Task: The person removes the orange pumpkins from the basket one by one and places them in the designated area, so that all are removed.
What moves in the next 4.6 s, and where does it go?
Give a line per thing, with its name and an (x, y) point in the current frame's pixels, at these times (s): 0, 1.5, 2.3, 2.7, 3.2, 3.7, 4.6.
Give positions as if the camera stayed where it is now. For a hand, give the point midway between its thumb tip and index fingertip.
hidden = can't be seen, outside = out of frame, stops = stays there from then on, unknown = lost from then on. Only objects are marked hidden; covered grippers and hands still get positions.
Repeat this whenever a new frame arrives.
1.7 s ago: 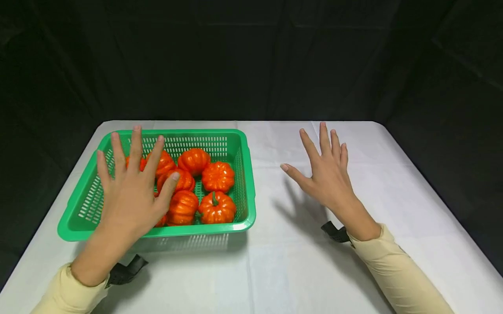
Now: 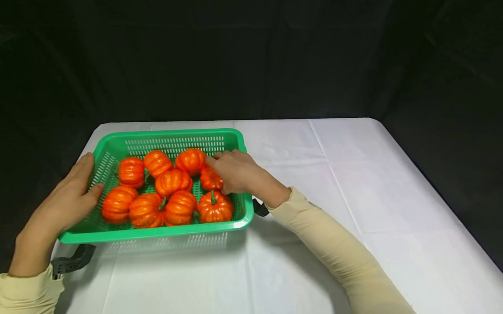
small orange pumpkin: (212, 177) (233, 151) (263, 136) (267, 141) (266, 149) (263, 151) (270, 145)
right hand: (226, 178) (243, 151) (271, 137) (275, 141) (275, 150) (272, 150) (210, 132)

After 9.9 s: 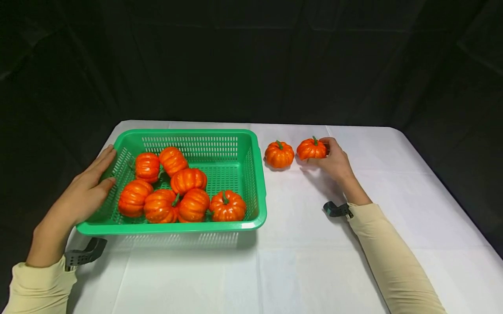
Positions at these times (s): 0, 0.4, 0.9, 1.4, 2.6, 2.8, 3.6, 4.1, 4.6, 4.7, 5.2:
small orange pumpkin: (228, 207) (228, 207) (228, 207) (228, 207) (223, 207) (223, 207) (223, 204) (230, 185) (248, 164) (251, 163) (277, 153)
right hand: (319, 150) (319, 151) (313, 133) (249, 151) (236, 205) (236, 204) (233, 203) (236, 185) (253, 165) (256, 164) (281, 152)

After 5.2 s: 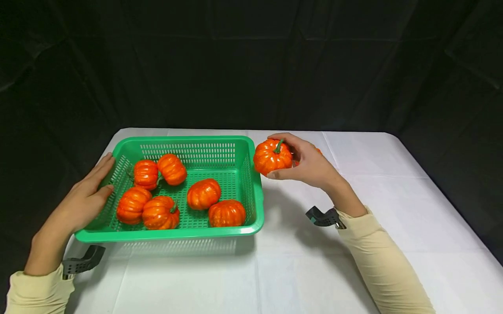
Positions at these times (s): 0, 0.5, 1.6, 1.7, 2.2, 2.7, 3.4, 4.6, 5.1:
small orange pumpkin: (273, 158) (305, 144) (343, 147) (343, 148) (340, 162) (337, 162) (334, 157) stops
right hand: (277, 158) (308, 143) (345, 142) (346, 144) (343, 157) (339, 158) (339, 139) (227, 165) (216, 184)

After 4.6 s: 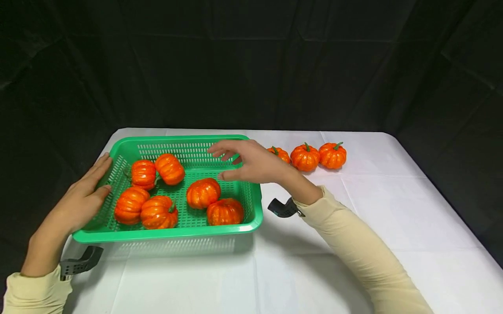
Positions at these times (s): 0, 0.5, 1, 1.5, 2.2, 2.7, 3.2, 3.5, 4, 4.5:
small orange pumpkin: (204, 193) (204, 193) (200, 194) (200, 192) (199, 179) (201, 179) (202, 174) (211, 166) (239, 159) (268, 160)
right hand: (225, 165) (214, 184) (206, 192) (208, 189) (210, 178) (210, 179) (211, 173) (218, 166) (246, 158) (272, 159)

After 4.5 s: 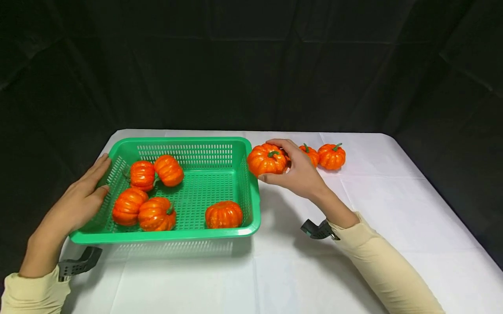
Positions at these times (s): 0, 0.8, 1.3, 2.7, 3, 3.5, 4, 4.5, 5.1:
small orange pumpkin: (267, 161) (281, 181) stops
small orange pumpkin: (224, 215) (224, 215) (224, 215) (224, 215) (224, 215) (224, 215) (219, 214) (217, 203) (217, 198)
right hand: (272, 160) (289, 180) (288, 180) (249, 185) (233, 195) (225, 208) (225, 211) (224, 204) (225, 197)

